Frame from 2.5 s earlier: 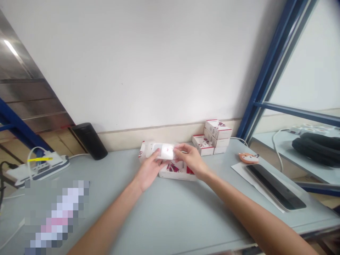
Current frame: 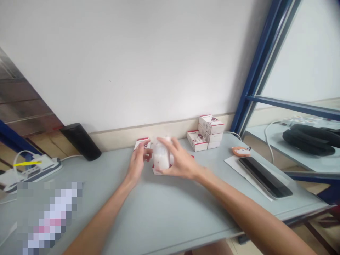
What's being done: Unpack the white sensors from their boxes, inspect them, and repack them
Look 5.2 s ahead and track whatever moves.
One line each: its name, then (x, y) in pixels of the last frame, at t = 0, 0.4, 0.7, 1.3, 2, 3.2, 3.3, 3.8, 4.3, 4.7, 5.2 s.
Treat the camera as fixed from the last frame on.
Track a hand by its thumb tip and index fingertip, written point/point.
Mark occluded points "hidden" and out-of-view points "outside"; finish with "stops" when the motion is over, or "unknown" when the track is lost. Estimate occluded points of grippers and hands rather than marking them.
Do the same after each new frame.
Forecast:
white motion sensor in clear bag: (161, 156) (193, 123) (177, 135) hidden hidden hidden hidden hidden hidden hidden hidden
white and red sensor box: (171, 167) (164, 157) (165, 165) (163, 163) (161, 160) (160, 164) (160, 164) (159, 164) (159, 164) (163, 165) (164, 168)
left hand: (146, 145)/(151, 142) (157, 152)/(165, 155) (158, 153)/(168, 160) (156, 155)/(164, 150) (161, 159)/(143, 140) (163, 165)/(156, 155) (163, 164)/(158, 155) (159, 160)/(153, 164) (159, 160)/(152, 164) (165, 164)/(160, 156) (167, 165)/(165, 161)
right hand: (160, 172)/(157, 139) (186, 130)/(198, 110) (172, 147)/(181, 121) (167, 152)/(163, 140) (195, 135)/(190, 133) (167, 158)/(156, 158) (168, 157)/(158, 158) (186, 138)/(182, 134) (207, 143)/(201, 142) (191, 129)/(188, 119) (169, 152)/(171, 155)

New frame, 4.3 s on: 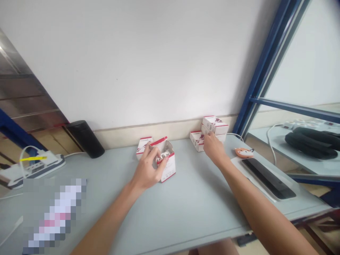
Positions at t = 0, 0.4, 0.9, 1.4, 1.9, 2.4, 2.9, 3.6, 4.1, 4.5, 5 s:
white and red sensor box: (165, 161) (169, 163) (169, 166) (169, 163) (170, 162) (166, 155) (169, 153) (158, 145) stops
white and red sensor box: (197, 140) (197, 140) (197, 140) (197, 140) (197, 140) (197, 140) (197, 140) (197, 140) (197, 140) (203, 140) (193, 144)
left hand: (164, 158)/(158, 162) (170, 163)/(165, 154) (172, 164)/(171, 159) (169, 158)/(162, 152) (169, 158)/(156, 147) (156, 149)/(153, 149) (153, 153)/(154, 146) (153, 155)/(154, 147) (154, 154)/(156, 146) (159, 156)/(164, 154) (160, 157)/(165, 154)
right hand: (210, 143)/(204, 142) (197, 129)/(195, 119) (175, 150)/(177, 153) (175, 149)/(174, 144) (174, 149)/(174, 148) (170, 167)/(167, 143) (171, 165)/(168, 152) (184, 147)/(181, 141) (215, 130)/(224, 121) (197, 144)/(195, 136) (192, 151)/(189, 141)

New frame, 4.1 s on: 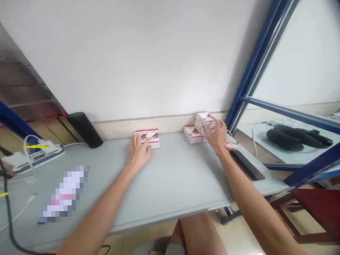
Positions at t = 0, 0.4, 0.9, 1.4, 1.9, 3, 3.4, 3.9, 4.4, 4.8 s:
white and red sensor box: (192, 134) (191, 133) (182, 136) (174, 136) (168, 147) (172, 160) (164, 153) (162, 149) (163, 154) (160, 153)
left hand: (150, 146)/(151, 138) (154, 147)/(158, 146) (154, 148)/(159, 145) (161, 145)/(157, 136) (169, 154)/(162, 136) (168, 160)/(179, 159) (168, 157)/(166, 153) (167, 155)/(166, 149) (164, 156)/(170, 145) (161, 152)/(165, 139)
right hand: (205, 125)/(213, 117) (189, 137)/(187, 130) (184, 144)/(182, 135) (182, 136)/(179, 136) (174, 146)/(174, 139) (173, 141)/(172, 143) (171, 153)/(170, 140) (177, 144)/(171, 143) (173, 153)/(171, 154) (179, 144)/(178, 144)

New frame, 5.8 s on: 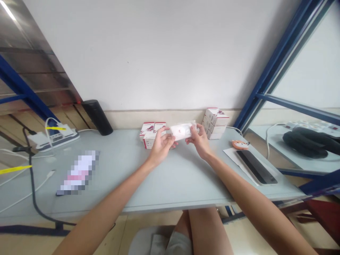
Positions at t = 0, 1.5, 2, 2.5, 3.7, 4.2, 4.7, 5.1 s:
white motion sensor with antenna: (182, 132) (171, 140) (175, 140) (177, 152) (172, 147) (161, 134) (172, 145) (171, 144)
clear plastic bag: (183, 131) (188, 137) (188, 137) (188, 137) (188, 137) (188, 137) (190, 129) (188, 127)
left hand: (174, 137)/(170, 129) (167, 135)/(176, 134) (170, 135)/(179, 135) (174, 145)/(184, 153) (168, 142)/(178, 147) (156, 131)/(168, 131) (168, 141)/(176, 141) (167, 140)/(174, 139)
right hand: (192, 126)/(194, 127) (192, 128)/(190, 121) (188, 127)/(187, 134) (240, 109)/(235, 114) (202, 128)/(200, 128) (186, 139)/(187, 127) (197, 127)/(196, 124) (195, 129)/(195, 122)

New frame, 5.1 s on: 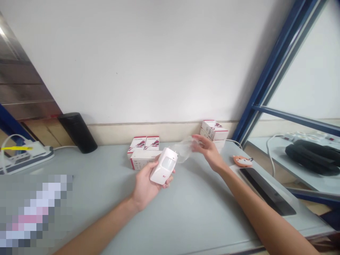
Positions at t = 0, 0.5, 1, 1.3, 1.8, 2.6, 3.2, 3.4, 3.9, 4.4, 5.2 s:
white motion sensor with antenna: (164, 166) (165, 166) (166, 168) (166, 167) (168, 167) (172, 169) (176, 161) (178, 162) (177, 162) (167, 156) (165, 154)
clear plastic bag: (184, 149) (183, 148) (185, 148) (186, 147) (185, 147) (186, 150) (180, 156) (180, 158) (176, 162) (165, 157) (164, 156)
left hand: (159, 161)/(169, 160) (161, 162)/(171, 161) (160, 164)/(174, 167) (160, 162)/(174, 160) (162, 161)/(167, 147) (168, 164)/(174, 159) (174, 170)/(176, 163) (177, 178)/(176, 161) (177, 174)/(174, 161) (169, 161)/(165, 155) (162, 156)/(162, 148)
right hand: (193, 145)/(192, 137) (191, 148)/(193, 136) (190, 149)/(192, 136) (193, 147)/(193, 137) (194, 149)/(193, 139) (185, 158)/(175, 158) (177, 172)/(175, 166) (178, 171)/(177, 164) (176, 178)/(173, 170) (181, 163)/(181, 165) (183, 157)/(179, 151)

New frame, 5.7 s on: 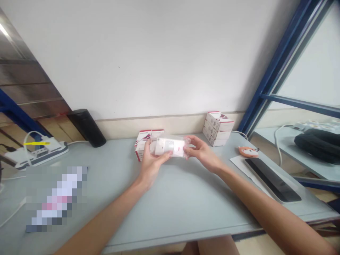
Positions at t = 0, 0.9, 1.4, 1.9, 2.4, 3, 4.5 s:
white and red sensor box: (147, 151) (147, 151) (147, 151) (147, 151) (157, 148) (173, 162) (171, 165)
white motion sensor with antenna: (170, 147) (179, 156) (179, 147) (168, 162) (182, 142) (178, 141) hidden
clear plastic bag: (168, 147) (178, 157) (177, 147) (168, 160) (183, 139) (178, 138) hidden
left hand: (170, 152)/(157, 137) (171, 150)/(176, 157) (173, 154)/(172, 144) (160, 142)/(167, 152) (163, 153)/(161, 139) (168, 156)/(161, 137) (172, 160)/(166, 145)
right hand: (187, 147)/(185, 139) (189, 144)/(186, 145) (190, 142)/(188, 142) (174, 180)/(173, 144) (182, 153)/(184, 134) (180, 163)/(182, 151) (182, 153)/(182, 154)

